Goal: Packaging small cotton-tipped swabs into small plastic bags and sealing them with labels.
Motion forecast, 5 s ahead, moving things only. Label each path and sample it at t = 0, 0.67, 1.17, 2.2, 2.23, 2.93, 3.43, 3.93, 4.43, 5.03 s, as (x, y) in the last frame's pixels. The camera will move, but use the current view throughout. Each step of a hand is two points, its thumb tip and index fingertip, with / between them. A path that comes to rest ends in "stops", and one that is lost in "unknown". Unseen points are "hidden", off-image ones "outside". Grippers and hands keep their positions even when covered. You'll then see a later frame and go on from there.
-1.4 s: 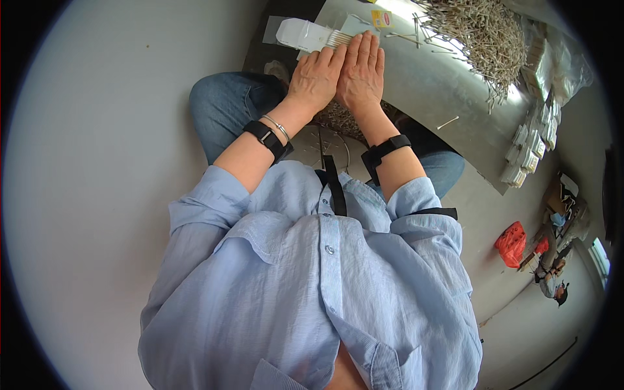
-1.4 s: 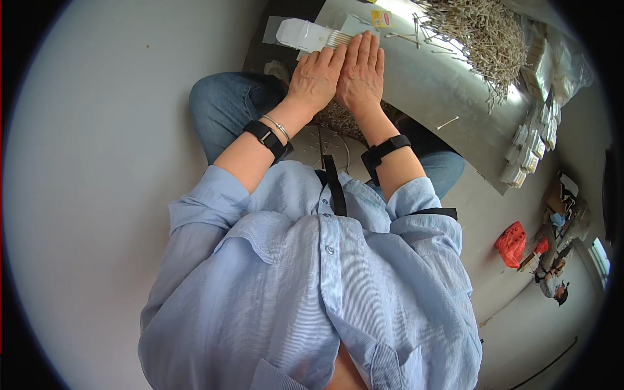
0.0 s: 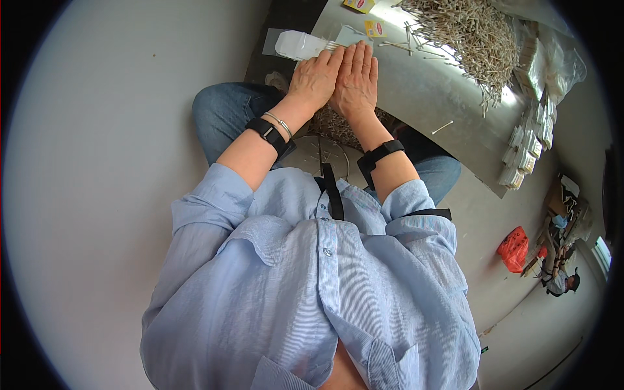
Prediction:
bunch of cotton swabs: (336, 50) (337, 64) (340, 63) (345, 61) (344, 60) (341, 60) (341, 58) (341, 57) (338, 57) (336, 58)
single cotton swab: (443, 128) (443, 128) (443, 128) (426, 96) (416, 84) hidden hidden hidden hidden hidden
left hand: (332, 71)/(340, 48) (328, 66)/(338, 46) (343, 50)/(352, 42) (329, 42)/(338, 29) (330, 42)/(339, 29) (329, 41)/(335, 24) (332, 41)/(339, 26) (333, 41)/(341, 28) (333, 41)/(341, 28) (327, 38)/(333, 27)
right hand: (331, 77)/(352, 46) (323, 83)/(351, 49) (323, 82)/(353, 50) (423, 102)/(424, 106) (414, 91)/(417, 94) (369, 51)/(369, 40) (356, 50)/(366, 35) (336, 72)/(355, 43) (327, 73)/(348, 45) (323, 72)/(349, 45)

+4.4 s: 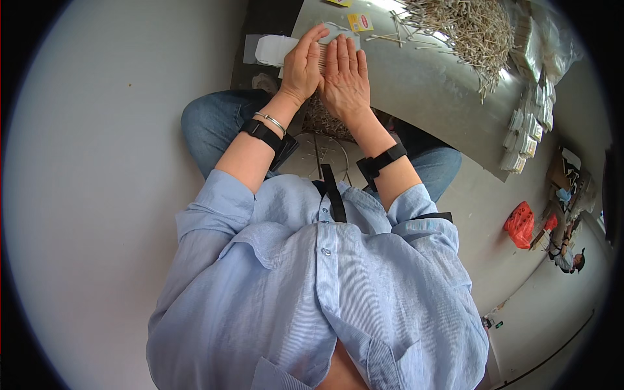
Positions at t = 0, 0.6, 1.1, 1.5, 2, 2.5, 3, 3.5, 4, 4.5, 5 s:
bunch of cotton swabs: (324, 58) (322, 59) (319, 59) (316, 59) (316, 59) (316, 59) (316, 59) (313, 59) (307, 57) (301, 56) (294, 54)
left hand: (316, 42)/(323, 26) (309, 40)/(314, 26) (306, 41)/(314, 24) (301, 39)/(311, 23) (292, 59)/(294, 45) (303, 64)/(300, 51) (305, 48)/(307, 29) (304, 46)/(309, 29) (274, 69)/(292, 29) (279, 64)/(299, 29) (285, 67)/(291, 21)

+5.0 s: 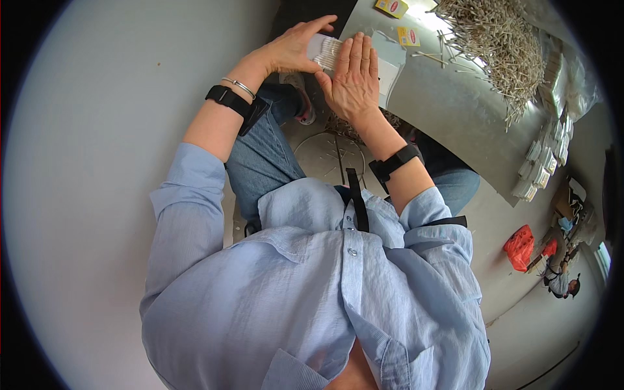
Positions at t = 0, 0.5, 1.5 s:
left hand: (321, 66)/(332, 19) (310, 34)/(321, 43) (317, 25)/(328, 41)

